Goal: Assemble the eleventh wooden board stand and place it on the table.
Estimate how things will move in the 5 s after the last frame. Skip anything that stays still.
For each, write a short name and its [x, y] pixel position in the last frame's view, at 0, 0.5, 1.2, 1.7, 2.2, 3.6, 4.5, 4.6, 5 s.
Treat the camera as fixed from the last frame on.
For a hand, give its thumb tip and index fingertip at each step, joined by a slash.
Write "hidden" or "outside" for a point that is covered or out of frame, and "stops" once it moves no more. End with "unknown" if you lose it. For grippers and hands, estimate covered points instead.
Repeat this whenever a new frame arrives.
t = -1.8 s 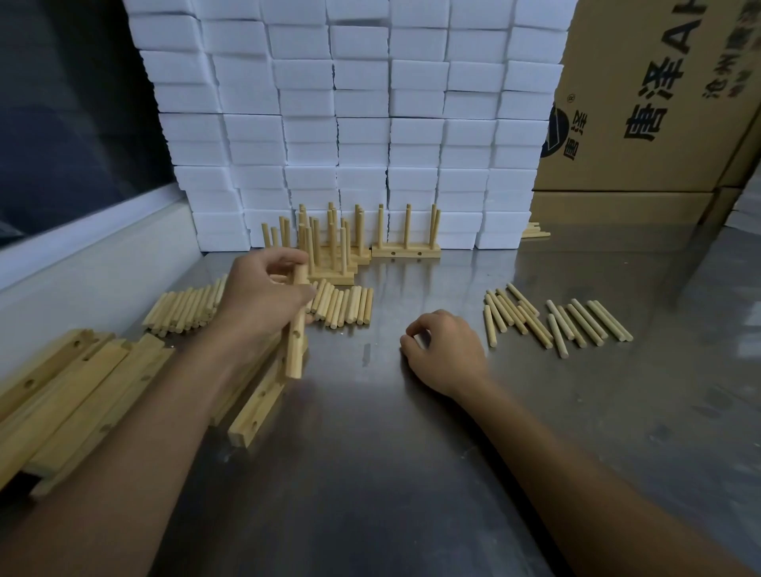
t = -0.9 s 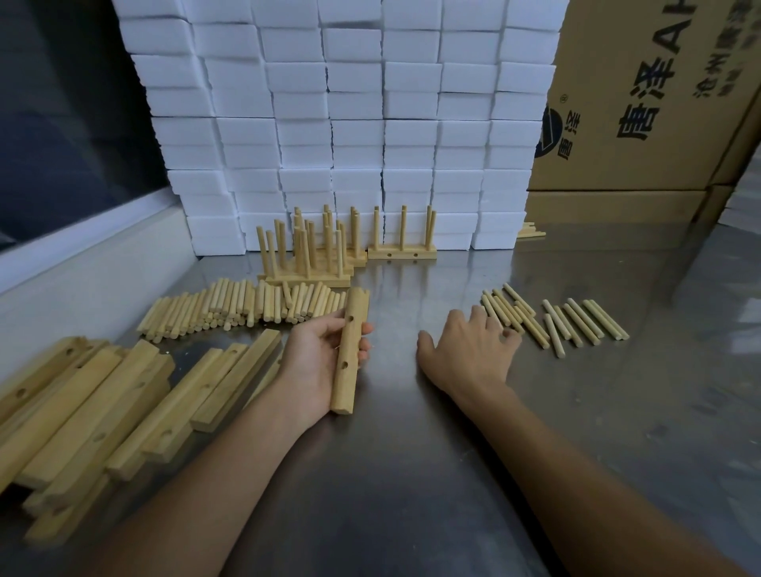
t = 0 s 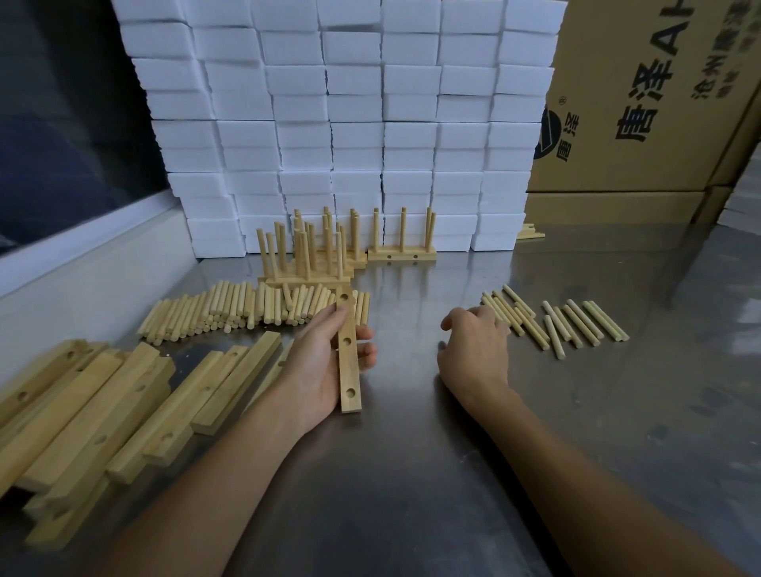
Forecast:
wooden board with holes: [347, 350] [352, 352] [361, 355] [362, 353] [365, 355] [355, 345] [332, 334] [323, 331] [324, 328]
wooden dowel: hidden [453, 317] [414, 310] [410, 318] [411, 320] [408, 329] [354, 268] [331, 260] [338, 258]
left hand: [350, 305]/[365, 304] [361, 313]/[371, 311] [382, 322]/[375, 289] [392, 338]/[383, 289] [384, 345]/[386, 292] [367, 347]/[383, 316] [337, 330]/[334, 309] [333, 324]/[337, 313] [327, 319]/[322, 308]
right hand: [454, 339]/[448, 320] [447, 310]/[449, 303] [407, 308]/[399, 305] [401, 317]/[394, 313] [405, 316]/[415, 325] [393, 320]/[393, 328] [396, 340]/[402, 353] [395, 343]/[399, 350] [393, 333]/[404, 310]

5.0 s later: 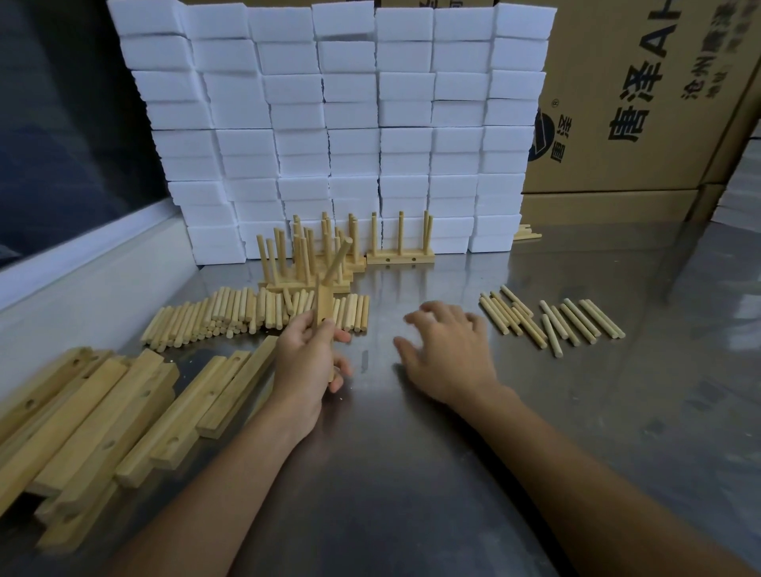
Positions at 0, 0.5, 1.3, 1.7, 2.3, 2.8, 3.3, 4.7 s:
wooden board with holes: [325, 331] [327, 327] [333, 328] [333, 327] [333, 327] [333, 326] [336, 321] [358, 323]
wooden dowel: [338, 262] [344, 264] [356, 267] [357, 268] [358, 268] [357, 267] [361, 262] [419, 300]
wooden dowel: [508, 314] [507, 306] [448, 317] [414, 324] [425, 304] [462, 319] [461, 302] [387, 336]
left hand: [328, 322]/[322, 312] [331, 322]/[327, 309] [337, 327]/[330, 310] [338, 327]/[330, 309] [342, 338]/[331, 310] [342, 339]/[330, 309] [348, 326]/[346, 315] [362, 335]/[362, 334]
right hand: [393, 334]/[403, 311] [478, 328]/[486, 341] [404, 314]/[421, 346] [407, 317]/[407, 324] [432, 323]/[421, 300] [432, 293]/[445, 330] [464, 303]/[451, 302] [379, 333]/[386, 344]

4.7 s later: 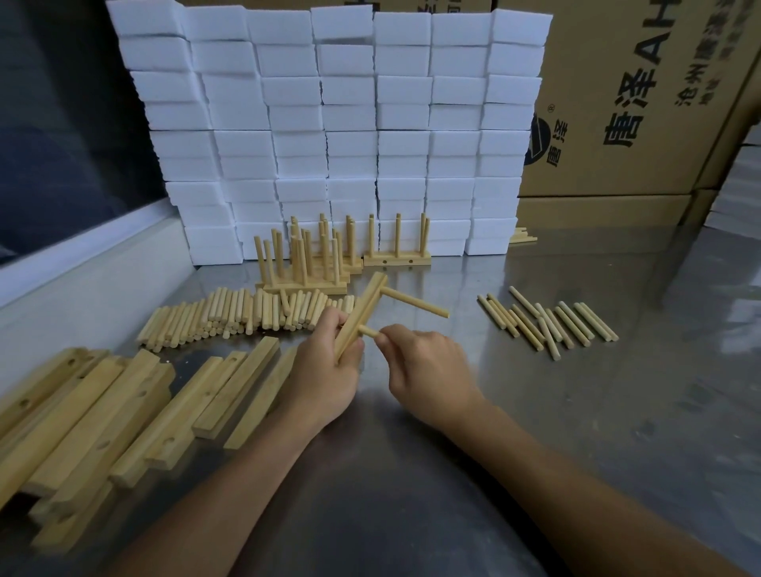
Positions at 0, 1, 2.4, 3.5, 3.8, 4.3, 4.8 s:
wooden board with holes: [354, 325] [359, 330] [320, 321] [312, 320] [313, 326] stops
wooden dowel: [415, 302] [421, 313] [361, 278] [338, 265] [343, 268] stops
wooden dowel: [383, 338] [386, 345] [364, 316] [344, 298] [345, 302] stops
wooden dowel: [491, 313] [491, 313] [481, 318] [437, 316] [422, 316] [426, 307] [434, 334]
wooden dowel: hidden hidden hidden hidden hidden [427, 329] [444, 331]
left hand: [359, 337]/[358, 335] [362, 343]/[360, 338] [326, 312]/[336, 330] [314, 309]/[333, 324] stops
right hand: [376, 335]/[382, 346] [383, 327]/[375, 362] [476, 326]/[492, 340] [397, 312]/[411, 340] [412, 308]/[414, 326] [430, 319]/[420, 299] [403, 315]/[421, 348]

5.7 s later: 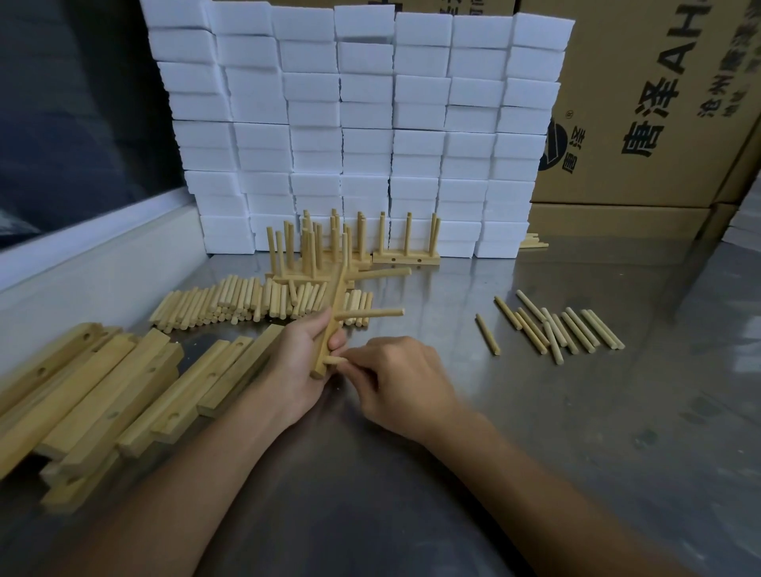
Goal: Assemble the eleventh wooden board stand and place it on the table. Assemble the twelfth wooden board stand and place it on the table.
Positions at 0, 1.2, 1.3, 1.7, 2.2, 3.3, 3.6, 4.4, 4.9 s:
wooden board with holes: [331, 319] [344, 307] [339, 308] [341, 308] [343, 317] [417, 304] [413, 293] [403, 264] [407, 264]
wooden dowel: [378, 274] [406, 274] [396, 272] [402, 281] [391, 271] [400, 257] [389, 257] [379, 239] [382, 239]
wooden dowel: [371, 313] [391, 323] [385, 318] [387, 326] [388, 319] [425, 271] [414, 266] [405, 241] [408, 240]
wooden dowel: [346, 363] hidden hidden hidden [371, 367] [454, 287] [443, 274] [432, 241] [434, 241]
wooden dowel: [487, 334] [513, 335] stops
left hand: [330, 306]/[339, 322] [343, 298]/[352, 319] [340, 298]/[347, 323] [344, 298]/[344, 325] [345, 306]/[355, 320] [356, 347]/[358, 353] [363, 336]/[358, 339] stops
right hand: [337, 361]/[341, 369] [346, 354]/[355, 386] [346, 359]/[357, 376] [339, 356]/[354, 384] [356, 356]/[375, 381] [429, 307]/[437, 318] [433, 297]/[439, 298] [426, 271]/[428, 268] [399, 285]/[415, 284]

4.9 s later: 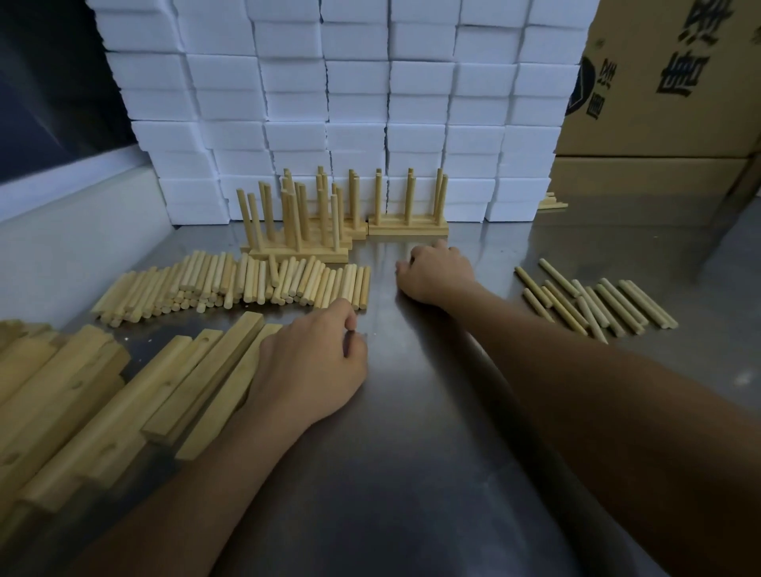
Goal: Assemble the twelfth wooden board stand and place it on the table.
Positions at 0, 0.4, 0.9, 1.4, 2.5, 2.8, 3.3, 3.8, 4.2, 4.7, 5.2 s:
wooden board with holes: [228, 393] [228, 393] [228, 393] [236, 385] [294, 362] [310, 355] [343, 338] [343, 313] [349, 303] [331, 312] [324, 311]
wooden dowel: [537, 307] [537, 307] [537, 307] [537, 307] [537, 307] [537, 307] [537, 307] [537, 307] [537, 307] [537, 307] [527, 294]
left hand: [358, 326]/[353, 326] [363, 326]/[354, 334] [273, 323]/[261, 305] [286, 318]/[258, 312] [352, 317]/[348, 310] [338, 331]/[328, 327] [369, 329]/[368, 295] [359, 306]/[353, 290] [345, 284]/[360, 301] [330, 296]/[350, 294] [292, 271]/[345, 292]
right hand: [401, 257]/[419, 254] [404, 308]/[414, 312] [404, 312]/[415, 313] [404, 312]/[413, 312] [404, 312]/[414, 313] [404, 312]/[413, 311] [404, 312]/[414, 310] [405, 313]/[415, 312] [404, 312]/[414, 310] [459, 289]/[474, 278] [494, 314]/[492, 294]

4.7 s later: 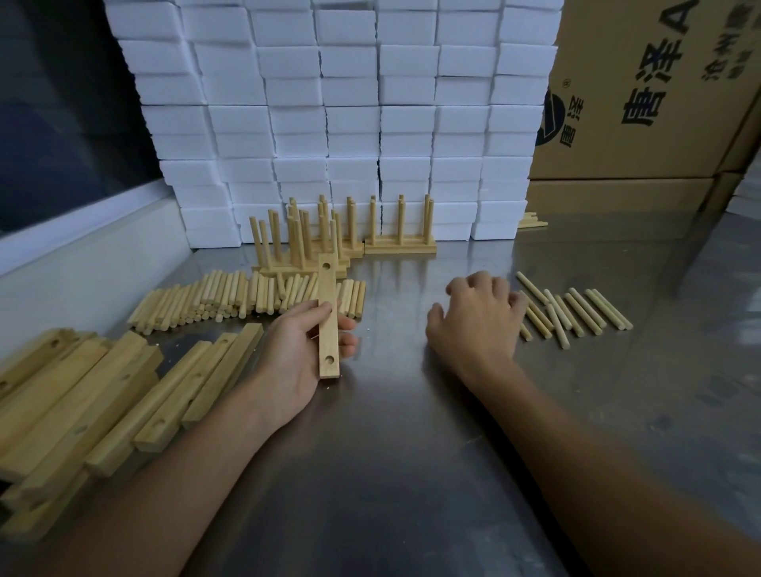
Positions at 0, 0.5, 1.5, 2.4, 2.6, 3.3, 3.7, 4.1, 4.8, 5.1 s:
wooden board with holes: [328, 315] [324, 314] [323, 316] [324, 316] [327, 315] [349, 321] [343, 316] [346, 322] [350, 327] [350, 328]
wooden dowel: [523, 330] [500, 302] [418, 289] [404, 283] [414, 279] [398, 285] [397, 288] [402, 296] [409, 302] [408, 302]
left hand: [328, 304]/[346, 303] [297, 284]/[341, 301] [314, 289]/[345, 300] [329, 300]/[341, 300] [332, 300]/[344, 301] [368, 312]/[367, 284] [361, 307]/[359, 279] [361, 317]/[356, 282] [365, 322]/[363, 289] [368, 325]/[366, 287]
right hand: [440, 298]/[454, 289] [472, 320]/[471, 303] [402, 280]/[411, 306] [428, 299]/[412, 276] [406, 274]/[416, 298] [395, 285]/[404, 306] [395, 287]/[399, 306] [394, 294]/[400, 310] [392, 295]/[402, 301] [392, 294]/[396, 298]

